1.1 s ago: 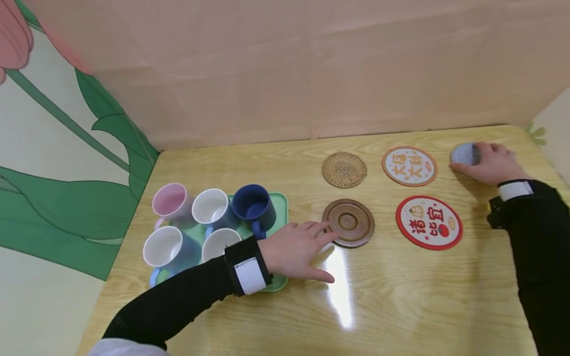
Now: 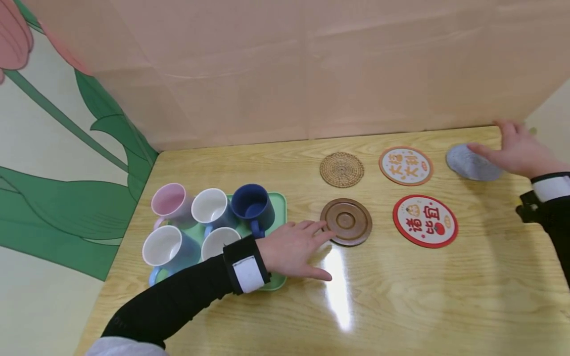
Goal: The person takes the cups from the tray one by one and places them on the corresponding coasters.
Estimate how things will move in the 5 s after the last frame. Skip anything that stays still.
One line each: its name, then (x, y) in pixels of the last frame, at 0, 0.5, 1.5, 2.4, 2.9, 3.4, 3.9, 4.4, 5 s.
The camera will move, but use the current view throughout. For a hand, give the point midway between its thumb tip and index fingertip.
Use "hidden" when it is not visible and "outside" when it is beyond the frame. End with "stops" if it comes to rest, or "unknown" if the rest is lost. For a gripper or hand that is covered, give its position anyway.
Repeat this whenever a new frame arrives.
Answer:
red mug with white interior: (222, 242) (222, 242) (222, 242) (222, 242) (222, 242) (222, 242) (230, 254) stops
right hand: (499, 132) (457, 159) (410, 217) (415, 232) (415, 235) (416, 238) stops

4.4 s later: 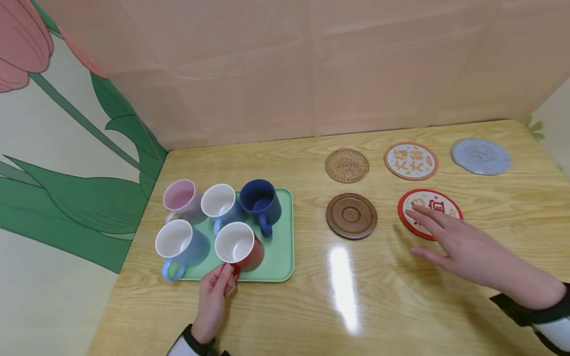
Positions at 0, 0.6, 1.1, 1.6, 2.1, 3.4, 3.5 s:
red mug with white interior: (240, 247) (239, 247) (240, 247) (243, 249) (267, 237) (345, 146) (344, 144)
left hand: (243, 275) (238, 276) (243, 278) (245, 284) (263, 277) (366, 162) (367, 160)

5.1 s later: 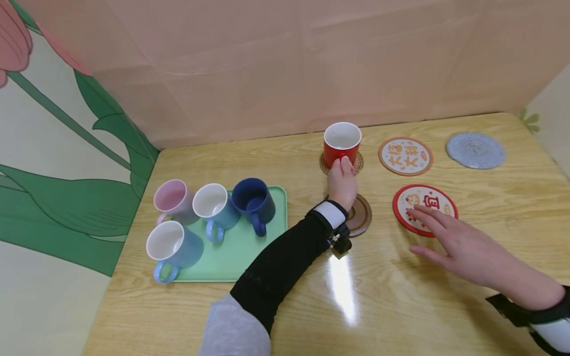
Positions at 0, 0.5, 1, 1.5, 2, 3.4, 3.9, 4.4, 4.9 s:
left hand: (364, 162) (365, 162) (366, 162) (368, 163) (352, 168) (229, 239) (225, 239) (239, 247) (265, 279)
right hand: (424, 232) (425, 232) (425, 232) (424, 232) (423, 233) (320, 233) (279, 227) (264, 229) (268, 227)

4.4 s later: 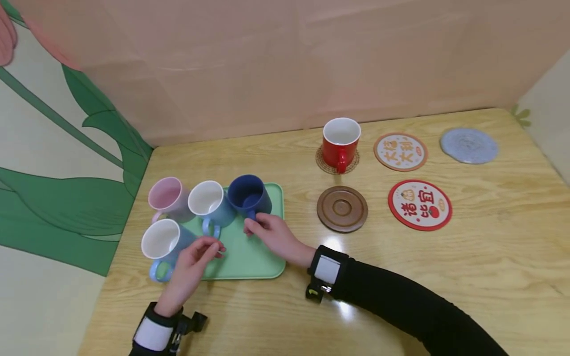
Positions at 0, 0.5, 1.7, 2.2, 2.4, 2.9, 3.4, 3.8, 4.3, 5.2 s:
dark blue mug: (249, 198) (246, 201) (250, 198) (279, 185) (291, 181) (353, 153) (410, 133) (421, 133) (413, 130) (410, 134)
left hand: (236, 245) (262, 276) (262, 280) stops
right hand: (261, 226) (265, 224) (280, 214) (313, 202) (327, 197) (393, 173) (445, 147) (452, 139) (441, 136) (439, 140)

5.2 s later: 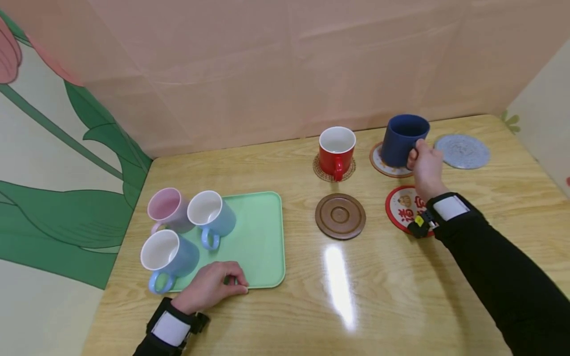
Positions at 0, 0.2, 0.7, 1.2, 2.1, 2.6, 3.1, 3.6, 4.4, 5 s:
right hand: (431, 146) (431, 150) (430, 154) (428, 154) (426, 153) (451, 145) (407, 157) (311, 194) (222, 237) (228, 241)

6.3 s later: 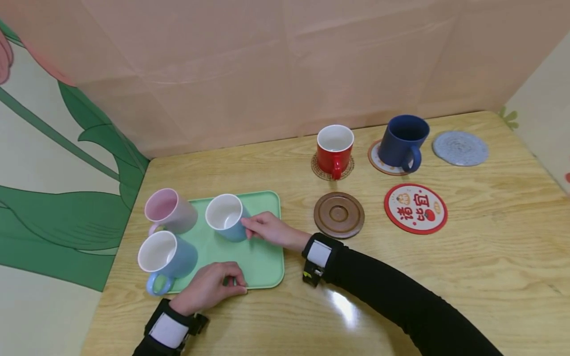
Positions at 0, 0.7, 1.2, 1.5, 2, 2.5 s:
light blue mug with white interior: (229, 218) (230, 219) (242, 216) (254, 210) (300, 198) (363, 177)
right hand: (261, 229) (266, 229) (280, 221) (296, 216) (344, 207) (407, 192)

